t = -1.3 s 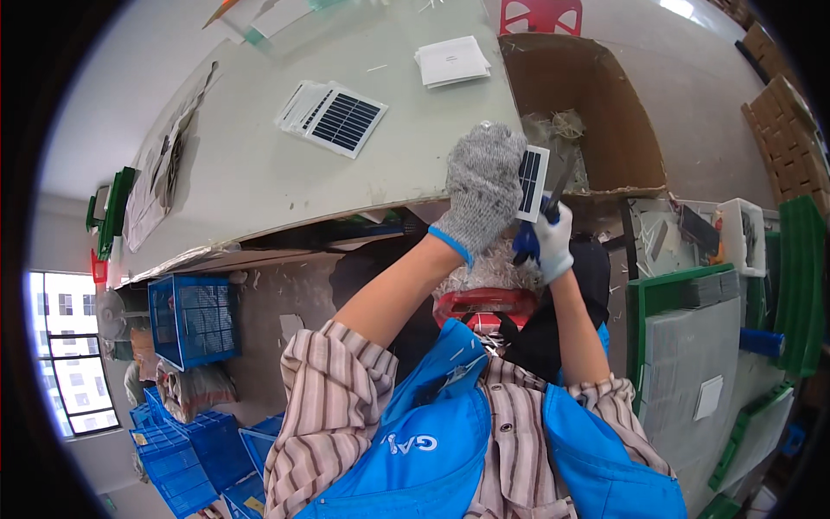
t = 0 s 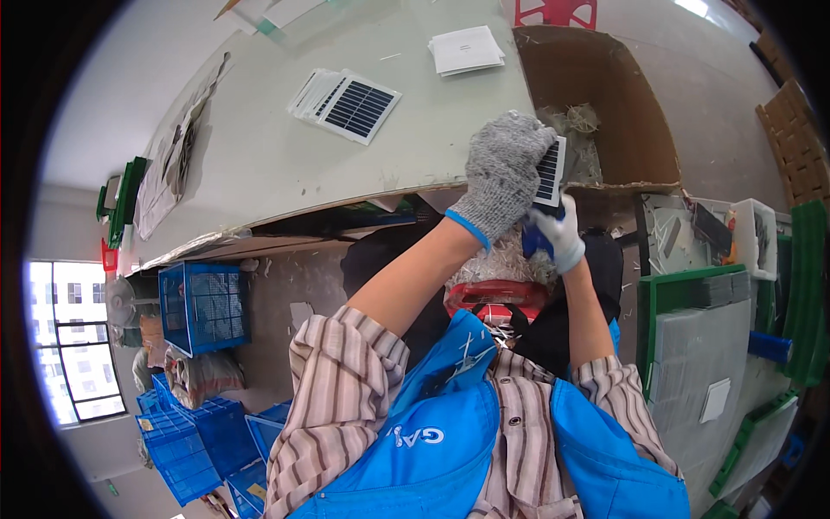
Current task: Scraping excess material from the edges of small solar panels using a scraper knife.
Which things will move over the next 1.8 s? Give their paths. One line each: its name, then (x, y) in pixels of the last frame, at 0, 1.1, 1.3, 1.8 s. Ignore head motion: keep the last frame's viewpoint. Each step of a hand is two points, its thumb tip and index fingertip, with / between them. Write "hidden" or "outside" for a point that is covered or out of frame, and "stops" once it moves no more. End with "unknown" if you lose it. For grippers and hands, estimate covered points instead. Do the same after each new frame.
scraper knife with dark handle: (555, 209) (563, 199) (564, 198) (502, 272)
left hand: (536, 154)/(549, 135) (548, 157)/(552, 135) (523, 153)/(521, 132) (534, 150)/(535, 132)
right hand: (524, 209)/(523, 206) (541, 155)/(538, 140) (533, 194)/(532, 182) (498, 263)/(500, 258)

